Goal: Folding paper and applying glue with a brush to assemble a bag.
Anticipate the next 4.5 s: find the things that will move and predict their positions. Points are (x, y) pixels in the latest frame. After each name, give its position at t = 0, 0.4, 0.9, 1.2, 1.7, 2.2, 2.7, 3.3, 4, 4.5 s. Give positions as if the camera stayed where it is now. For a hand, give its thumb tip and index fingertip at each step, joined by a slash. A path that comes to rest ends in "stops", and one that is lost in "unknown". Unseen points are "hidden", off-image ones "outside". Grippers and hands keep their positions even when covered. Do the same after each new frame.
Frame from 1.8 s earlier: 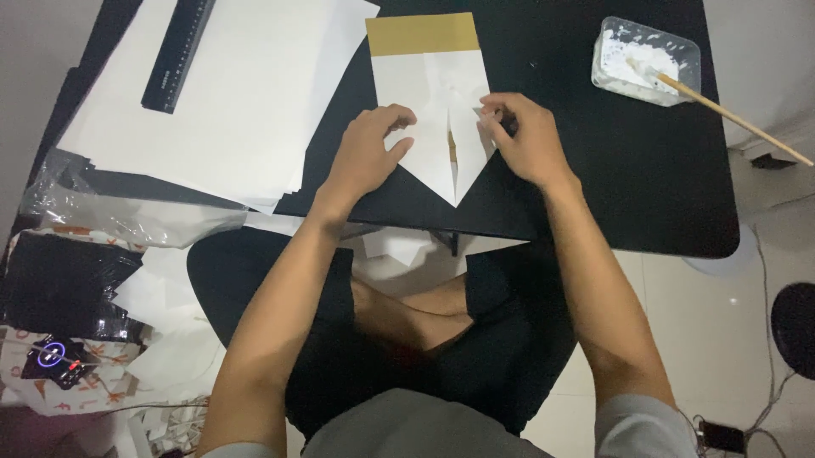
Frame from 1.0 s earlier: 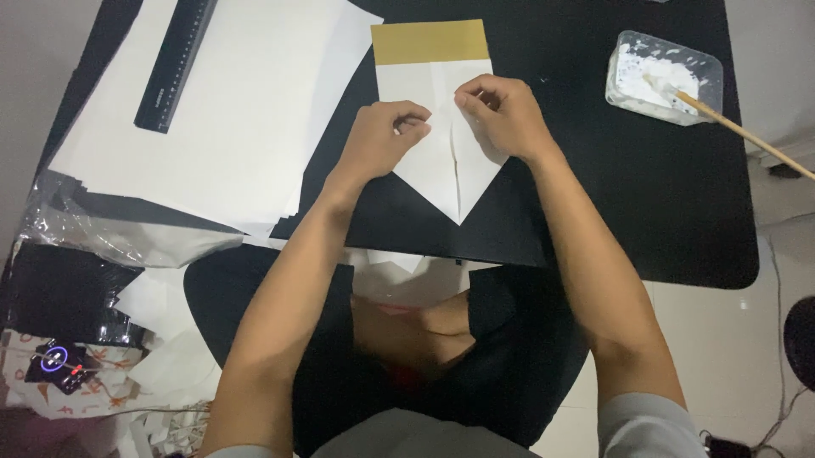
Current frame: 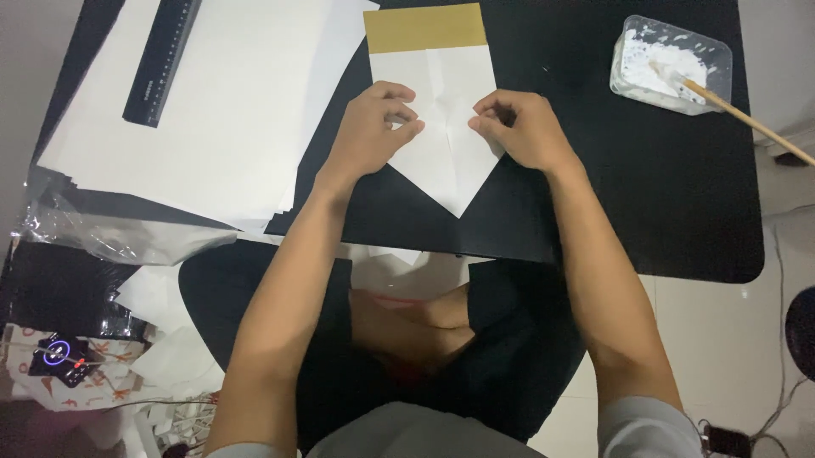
white paper bag with gold band: (437, 102) (438, 102) (438, 123) (438, 122) (437, 108) (439, 106) (437, 104) stops
right hand: (475, 126)/(477, 115) (479, 123)/(480, 109) (428, 122)/(423, 116) (434, 118)/(434, 112) (454, 99)/(448, 85) (460, 62)/(465, 56) (496, 131)/(494, 123) (460, 94)/(459, 90) (477, 134)/(480, 120) (481, 123)/(476, 112)

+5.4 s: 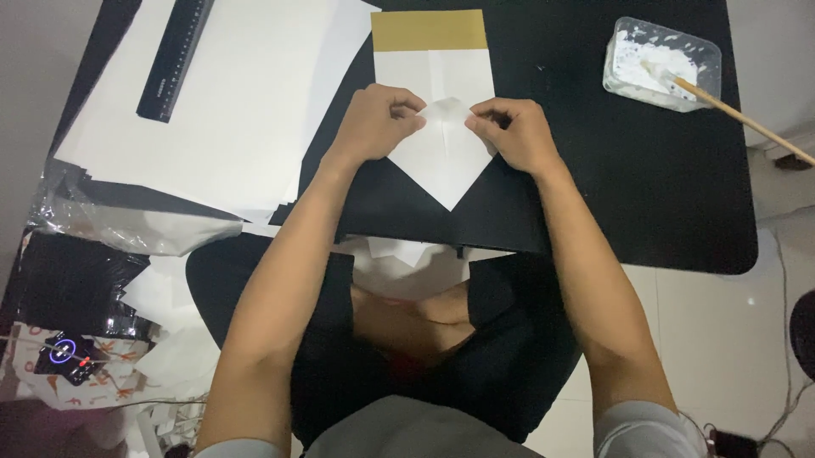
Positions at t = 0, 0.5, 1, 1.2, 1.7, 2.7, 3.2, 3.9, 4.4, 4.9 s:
left hand: (414, 123)/(419, 114) (418, 122)/(426, 119) (423, 134)/(425, 138) (422, 143)/(425, 146) (419, 157)/(428, 161) (420, 159)/(436, 156) (416, 158)/(436, 154) (432, 210)/(442, 191) (436, 219)/(450, 201) (438, 214)/(445, 184)
right hand: (471, 125)/(472, 117) (469, 124)/(466, 118) (474, 143)/(464, 138) (474, 151)/(461, 145) (474, 156)/(458, 151) (475, 153)/(458, 148) (477, 155)/(454, 153) (485, 201)/(465, 184) (483, 214)/(456, 196) (480, 204)/(470, 177)

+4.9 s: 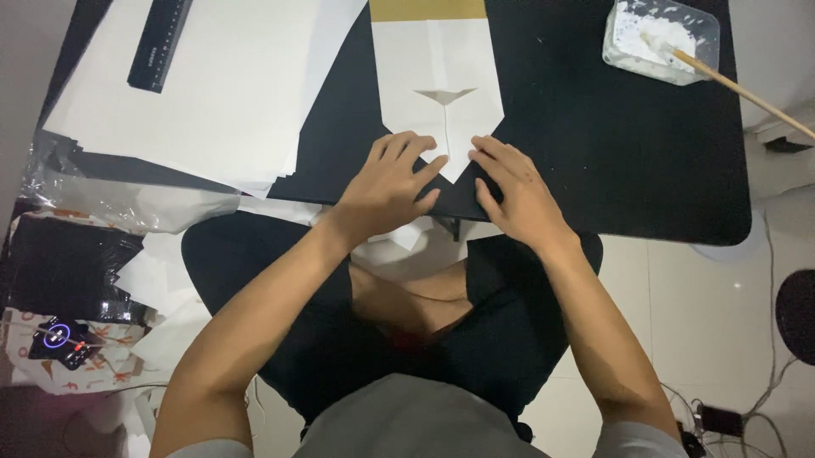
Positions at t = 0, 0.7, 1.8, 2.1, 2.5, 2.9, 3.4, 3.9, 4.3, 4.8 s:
wooden-handled glue brush: (731, 85) (731, 85) (770, 34) (721, 36) (737, 35) (629, 122) (561, 160) (556, 155) (551, 152) (549, 155)
left hand: (436, 190)/(444, 160) (436, 202)/(448, 200) (420, 104)/(426, 96) (419, 107)/(429, 99) (418, 109)/(430, 97) (421, 113)/(430, 95) (420, 109)/(430, 89) (417, 114)/(428, 91) (419, 108)/(426, 89) (417, 107)/(426, 88)
right hand: (479, 180)/(469, 153) (479, 197)/(461, 189) (736, 24)/(729, 19) (684, 24)/(677, 24) (719, 27)/(709, 22) (628, 113)/(629, 112) (545, 152)/(548, 153) (545, 145)/(554, 144) (543, 145)/(554, 149) (537, 146)/(547, 151)

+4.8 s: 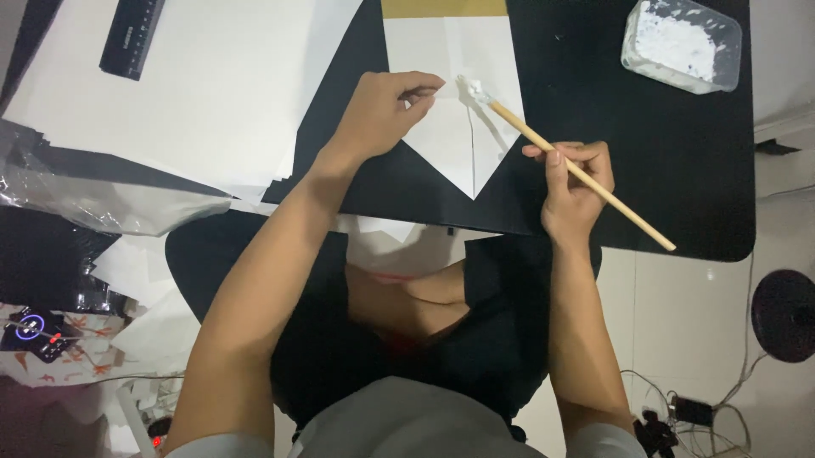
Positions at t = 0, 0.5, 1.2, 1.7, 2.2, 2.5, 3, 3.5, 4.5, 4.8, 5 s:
wooden-handled glue brush: (569, 164) (567, 166) (563, 166) (560, 168) (552, 175) (552, 175) (557, 171) (559, 174) (653, 135) outside (753, 52)
left hand: (426, 102)/(437, 82) (427, 100)/(438, 81) (423, 105)/(443, 69) (424, 103)/(443, 63) (423, 105)/(442, 62) (422, 105)/(444, 63) (422, 107)/(444, 65) (419, 107)/(444, 66) (417, 112)/(437, 64) (416, 115)/(438, 71) (418, 113)/(438, 76)
right hand: (551, 150)/(562, 156) (547, 150)/(554, 155) (544, 153)/(555, 156) (542, 156)/(552, 159) (532, 158)/(539, 161) (531, 158)/(540, 162) (537, 157)/(547, 161) (538, 157)/(547, 162) (651, 131)/(659, 124) (796, 40)/(803, 32) (748, 45)/(749, 39)

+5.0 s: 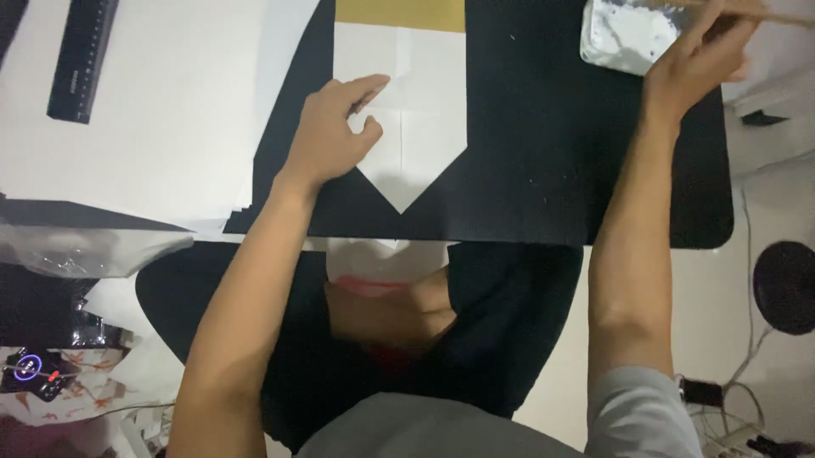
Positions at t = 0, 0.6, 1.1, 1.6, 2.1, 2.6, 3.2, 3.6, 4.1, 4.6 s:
wooden-handled glue brush: (726, 8) (689, 14) (719, 17) (656, 1) (551, 30) (561, 35) (559, 37) (571, 31) stops
left hand: (369, 122)/(384, 81) (369, 112)/(380, 83) (406, 110)/(406, 81) (400, 102)/(405, 85) (400, 105)/(404, 87) (401, 103)/(404, 86) (400, 100)/(406, 82) stops
right hand: (719, 1)/outside (676, 10)/(670, 11) (725, 20)/(722, 6) (664, 4)/outside (570, 11)/(567, 16) (543, 31)/(551, 38) (532, 34)/(541, 39) (533, 34)/(542, 39) (535, 30)/(541, 34) (539, 30)/(545, 29)

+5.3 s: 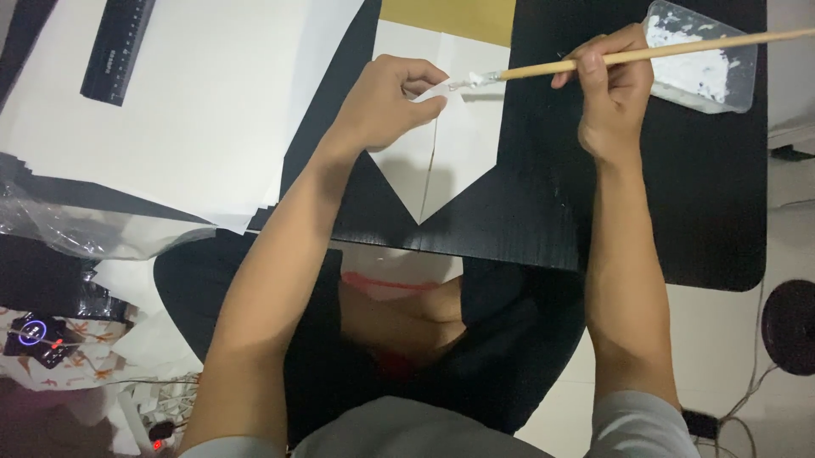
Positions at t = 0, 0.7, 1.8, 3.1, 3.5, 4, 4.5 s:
white paper bag with gold band: (437, 94) (435, 92) (438, 89) (440, 78) (431, 77) stops
wooden-handled glue brush: (624, 57) (626, 56) (635, 48) (787, 88) stops
left hand: (438, 102)/(443, 88) (435, 101)/(443, 82) (433, 101)/(440, 81) (396, 126)/(397, 91) (393, 126)/(393, 91) (401, 122)/(395, 90) (408, 116)/(417, 102)
right hand: (588, 53)/(592, 51) (589, 52)/(593, 53) (589, 45)/(592, 49) (789, 70)/(769, 75) (691, 105)/(694, 108) (474, 122)/(479, 77) (466, 121)/(463, 100)

